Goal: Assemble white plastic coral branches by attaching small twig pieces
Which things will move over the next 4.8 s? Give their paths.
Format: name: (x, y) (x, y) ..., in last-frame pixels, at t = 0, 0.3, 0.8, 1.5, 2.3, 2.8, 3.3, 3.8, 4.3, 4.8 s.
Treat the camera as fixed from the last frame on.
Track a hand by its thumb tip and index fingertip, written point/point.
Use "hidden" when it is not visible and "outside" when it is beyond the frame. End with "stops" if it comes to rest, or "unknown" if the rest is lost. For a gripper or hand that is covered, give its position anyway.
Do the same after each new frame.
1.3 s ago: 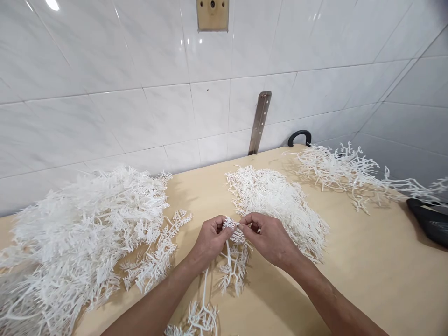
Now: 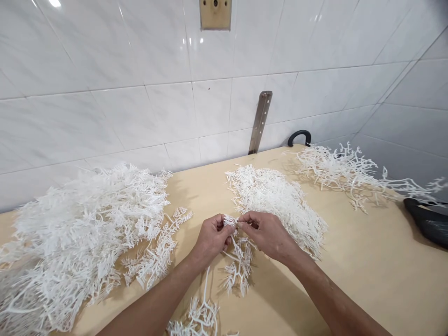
left hand: (238, 225)/(231, 231) (237, 225)/(229, 232) (236, 225)/(231, 232) (229, 221)/(226, 230) (234, 216)/(225, 229) (236, 217)/(226, 227) (236, 218)/(226, 228) (231, 220)/(226, 228) (228, 214)/(221, 224) (236, 223)/(228, 227)
right hand: (241, 222)/(238, 229) (243, 224)/(240, 231) (242, 228)/(241, 236) (246, 217)/(247, 222) (237, 224)/(236, 232) (239, 224)/(237, 229) (236, 222)/(238, 231) (235, 225)/(234, 232) (246, 214)/(246, 219) (243, 218)/(239, 221)

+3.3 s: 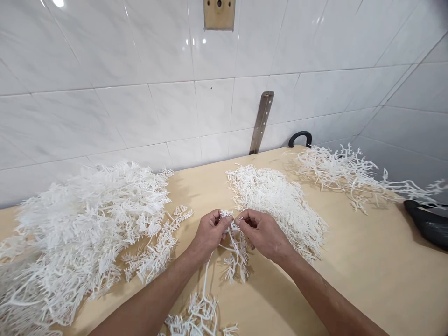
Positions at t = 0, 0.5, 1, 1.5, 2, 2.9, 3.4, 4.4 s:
right hand: (237, 220)/(238, 229) (236, 223)/(234, 231) (247, 212)/(246, 217) (243, 216)/(240, 220) (242, 222)/(238, 227) (242, 230)/(239, 235) (244, 218)/(248, 221) (241, 232)/(239, 236)

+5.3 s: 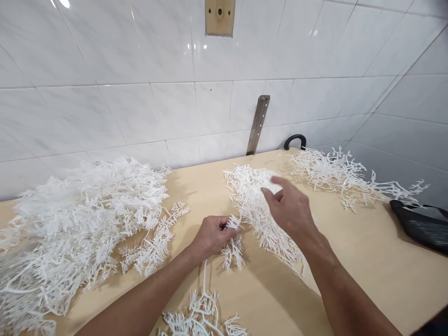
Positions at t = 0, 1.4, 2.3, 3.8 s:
left hand: (240, 230)/(231, 237) (237, 225)/(235, 220) (233, 217)/(232, 216) (233, 220)/(230, 226)
right hand: (260, 190)/(267, 181) (242, 207)/(245, 218) (237, 209)/(242, 222) (241, 213)/(234, 212)

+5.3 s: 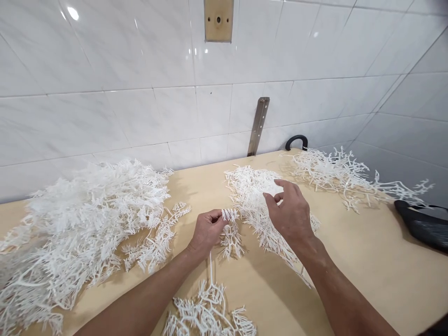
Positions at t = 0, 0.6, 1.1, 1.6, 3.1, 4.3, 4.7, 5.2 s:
left hand: (230, 218)/(230, 226) (229, 221)/(233, 228) (227, 221)/(228, 229) (227, 221)/(230, 229) (227, 219)/(232, 227) (226, 224)/(239, 220) (230, 221)/(236, 215) (227, 220)/(237, 218)
right hand: (267, 194)/(269, 189) (241, 214)/(236, 215) (239, 214)/(233, 217) (240, 217)/(236, 219) (242, 209)/(240, 213) (236, 218)/(237, 225) (238, 215)/(242, 225) (239, 216)/(238, 221)

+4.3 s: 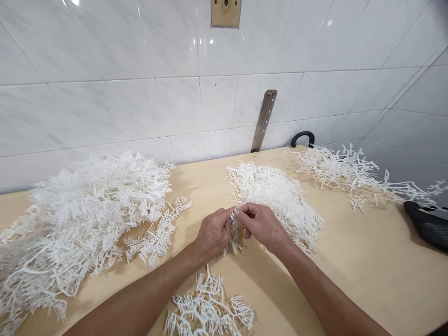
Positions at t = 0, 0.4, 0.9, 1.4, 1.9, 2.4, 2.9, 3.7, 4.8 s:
left hand: (227, 219)/(241, 215) (232, 216)/(238, 210) (228, 215)/(238, 214) (225, 215)/(229, 226) (231, 216)/(231, 226) (234, 217)/(232, 228) (232, 217)/(234, 224) (231, 218)/(234, 228) (231, 216)/(232, 220)
right hand: (237, 214)/(239, 221) (240, 211)/(244, 220) (241, 212)/(239, 216) (250, 205)/(248, 212) (244, 206)/(240, 206) (241, 211)/(237, 216) (240, 212)/(237, 215) (242, 215)/(239, 219) (241, 213)/(240, 219)

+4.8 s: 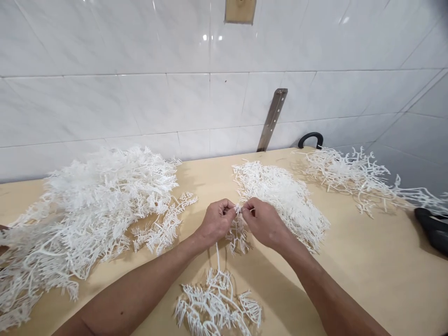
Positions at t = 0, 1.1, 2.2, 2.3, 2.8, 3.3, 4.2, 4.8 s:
left hand: (236, 212)/(237, 216) (239, 211)/(240, 217) (241, 211)/(238, 220) (241, 211)/(237, 220) (243, 210)/(236, 219) (247, 213)/(239, 220) (235, 215)/(239, 219) (241, 210)/(236, 217)
right hand: (246, 210)/(245, 216) (244, 212)/(239, 208) (241, 207)/(241, 213) (242, 207)/(241, 213) (244, 206)/(243, 213) (267, 190)/(269, 196) (243, 211)/(240, 217) (275, 188)/(274, 191)

